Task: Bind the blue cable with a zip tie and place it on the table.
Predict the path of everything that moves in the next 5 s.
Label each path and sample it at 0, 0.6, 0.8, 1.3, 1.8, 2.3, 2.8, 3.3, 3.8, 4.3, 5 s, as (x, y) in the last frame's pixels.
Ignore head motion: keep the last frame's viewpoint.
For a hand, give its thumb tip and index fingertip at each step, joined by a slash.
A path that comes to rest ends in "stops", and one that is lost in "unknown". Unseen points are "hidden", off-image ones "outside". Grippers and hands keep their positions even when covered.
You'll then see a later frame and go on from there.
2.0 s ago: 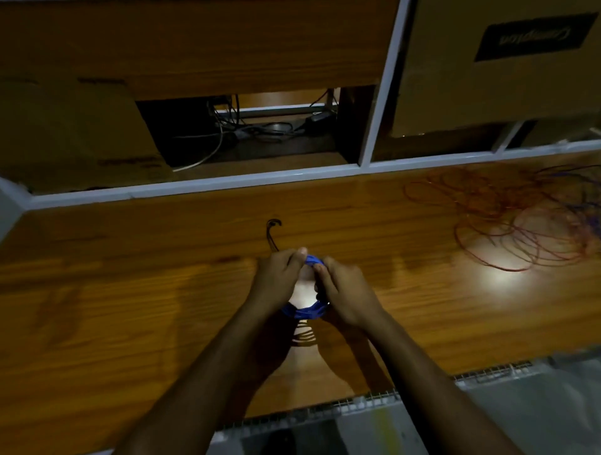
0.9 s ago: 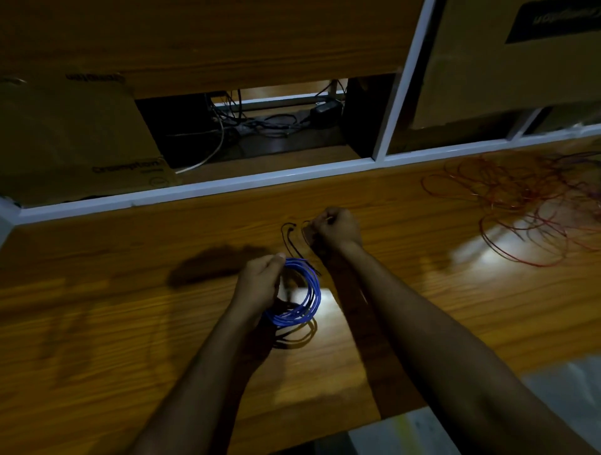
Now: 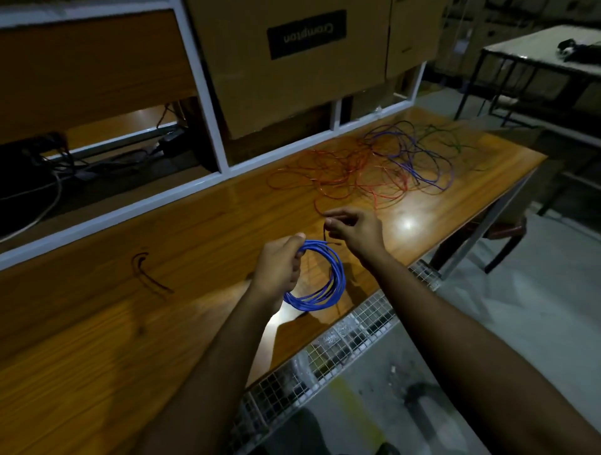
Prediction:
coiled blue cable: (316, 276) (318, 286) (317, 291) (313, 289) (305, 279) (328, 300) (328, 296) (329, 297) (328, 302) (322, 289) (327, 306)
black zip tie: (325, 233) (317, 250) (314, 266) (296, 271) (297, 263) (338, 255) (347, 266) (345, 272) (349, 258) (334, 250) (321, 256)
left hand: (301, 237)/(301, 252) (305, 238)/(307, 258) (306, 244)/(311, 261) (297, 245)/(305, 251) (298, 239)/(301, 257) (316, 256)/(317, 267) (312, 254)/(319, 265) (309, 257)/(319, 257) (314, 260)/(322, 271) (302, 246)/(309, 254) (309, 259)/(318, 277)
right hand: (328, 221)/(326, 215) (323, 226)/(321, 220) (316, 231)/(312, 226) (311, 259)/(312, 241) (302, 290)/(299, 283) (342, 243)/(342, 238) (348, 244)/(348, 237) (357, 256)/(358, 255) (347, 253)/(349, 255) (341, 246)/(343, 246) (331, 254)/(328, 248)

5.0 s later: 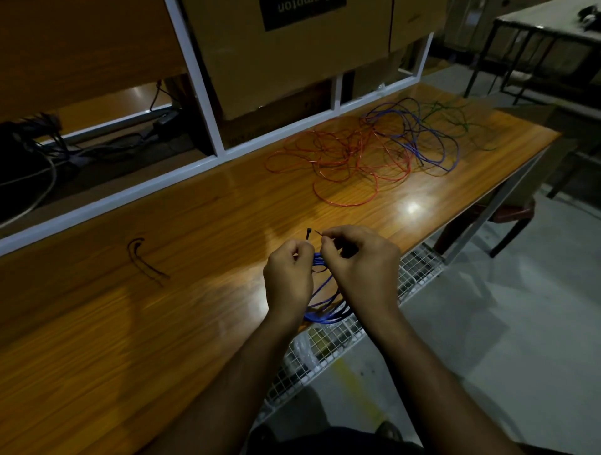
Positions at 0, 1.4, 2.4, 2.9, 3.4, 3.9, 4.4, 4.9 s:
coiled blue cable: (322, 291) (323, 301) (318, 299) (317, 300) (307, 297) (305, 303) (307, 297) (301, 297)
black zip tie: (315, 240) (317, 242) (313, 244) (312, 246) (303, 241) (300, 249) (298, 243) (302, 246)
left hand: (304, 243)/(314, 262) (309, 249)/(325, 255) (306, 246)/(320, 251) (305, 248)/(320, 246) (294, 242)/(300, 235) (294, 252)/(301, 245) stops
right hand: (326, 237)/(323, 232) (325, 236)/(323, 235) (334, 251)/(332, 248) (326, 251)/(326, 250) (315, 246)/(316, 242) (304, 246)/(308, 247) (299, 254)/(302, 246) (295, 232)/(299, 244)

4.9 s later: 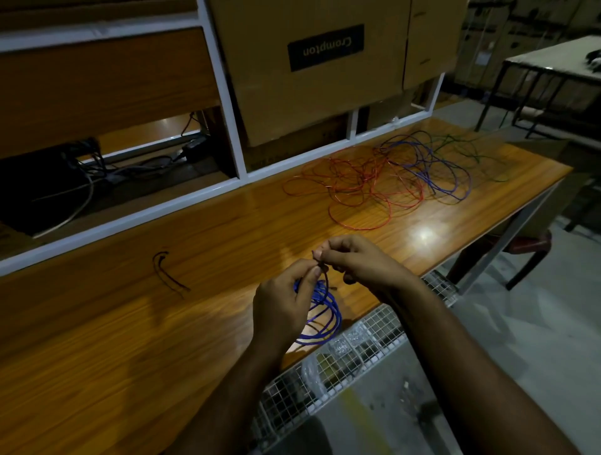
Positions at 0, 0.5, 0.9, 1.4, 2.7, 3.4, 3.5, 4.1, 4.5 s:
coiled blue cable: (317, 312) (324, 310) (314, 307) (303, 302) (236, 278) (253, 235) (255, 225) (275, 208) (279, 215)
black zip tie: (320, 264) (315, 249) (294, 245) (278, 250) (240, 235) (253, 208) (257, 199) (264, 190) (264, 195)
left hand: (314, 265)/(321, 263) (295, 259)/(316, 272) (289, 259)/(304, 271) (255, 254)/(278, 250) (214, 244)/(218, 255) (237, 209)/(247, 213) (246, 220)/(248, 214) (270, 215)/(257, 206) (277, 224)/(263, 219)
right hand: (314, 251)/(317, 262) (322, 209)/(319, 220) (298, 203)/(291, 208) (276, 202)/(273, 211) (235, 208)/(228, 213) (259, 205)/(264, 231) (264, 201)/(266, 223) (285, 195)/(281, 193) (286, 198)/(285, 194)

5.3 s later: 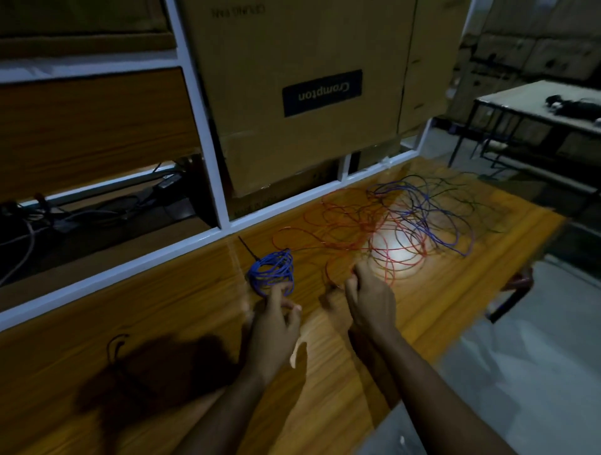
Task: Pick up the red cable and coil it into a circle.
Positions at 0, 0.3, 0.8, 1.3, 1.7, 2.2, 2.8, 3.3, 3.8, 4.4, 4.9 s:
red cable: (362, 239) (364, 262) (377, 275) (371, 271) (395, 281) (377, 283) (387, 302) (397, 306) (397, 309) (395, 302) (402, 297)
left hand: (300, 305)/(295, 283) (342, 338)/(361, 302) (387, 370)/(393, 364) (406, 360)/(397, 350) (403, 303)/(396, 288) (410, 325)/(424, 324) (417, 335)/(411, 319) (401, 312)/(404, 282) (344, 318)/(349, 310) (366, 336)/(366, 327) (359, 257)/(367, 270)
right hand: (353, 278)/(355, 282) (360, 335)/(364, 341) (451, 329)/(445, 328) (391, 279)/(387, 266) (427, 306)/(410, 289) (451, 325)/(440, 317) (455, 293)/(439, 298) (452, 314)/(462, 276) (473, 331)/(483, 351) (501, 309)/(498, 320) (464, 313)/(479, 288)

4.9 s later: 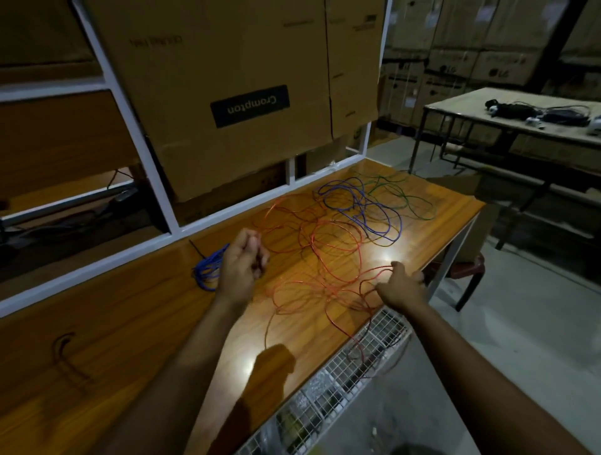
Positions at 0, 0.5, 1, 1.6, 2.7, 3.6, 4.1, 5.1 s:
red cable: (324, 277) (339, 270) (355, 239) (338, 243) (357, 248) (349, 234) (347, 148) (329, 153)
left hand: (256, 236)/(265, 246) (312, 209)/(317, 205) (288, 168)/(287, 192) (298, 97)/(309, 115) (309, 89)/(295, 111) (268, 60)/(276, 75) (265, 46)/(268, 62) (310, 99)/(296, 119)
right hand: (377, 285)/(392, 264) (302, 237)/(297, 242) (386, 177)/(373, 198) (339, 216)/(337, 230) (358, 93)/(342, 141) (350, 129)/(343, 127) (362, 168)/(364, 190) (320, 91)/(345, 100)

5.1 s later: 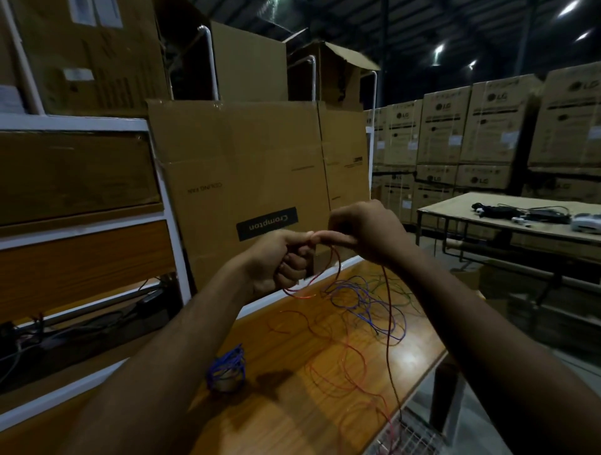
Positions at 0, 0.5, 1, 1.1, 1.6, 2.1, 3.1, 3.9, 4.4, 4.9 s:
red cable: (324, 272) (285, 223) (303, 238) (305, 241) (324, 255) (292, 225) (333, 275) (317, 254) (314, 241) (321, 243)
left hand: (309, 237)/(300, 252) (255, 196)/(250, 210) (280, 209)/(280, 227) (285, 211)/(285, 229) (308, 220)/(304, 240) (265, 198)/(259, 212) (316, 224)/(310, 241) (294, 218)/(290, 236) (288, 209)/(288, 226) (294, 213)/(293, 230)
right hand: (316, 235)/(334, 236) (355, 304)/(342, 300) (334, 275)/(312, 270) (327, 260)/(301, 258) (325, 214)/(340, 214) (369, 293)/(361, 282) (328, 225)/(330, 220) (330, 248)/(318, 265) (342, 299)/(343, 314) (357, 294)/(355, 311)

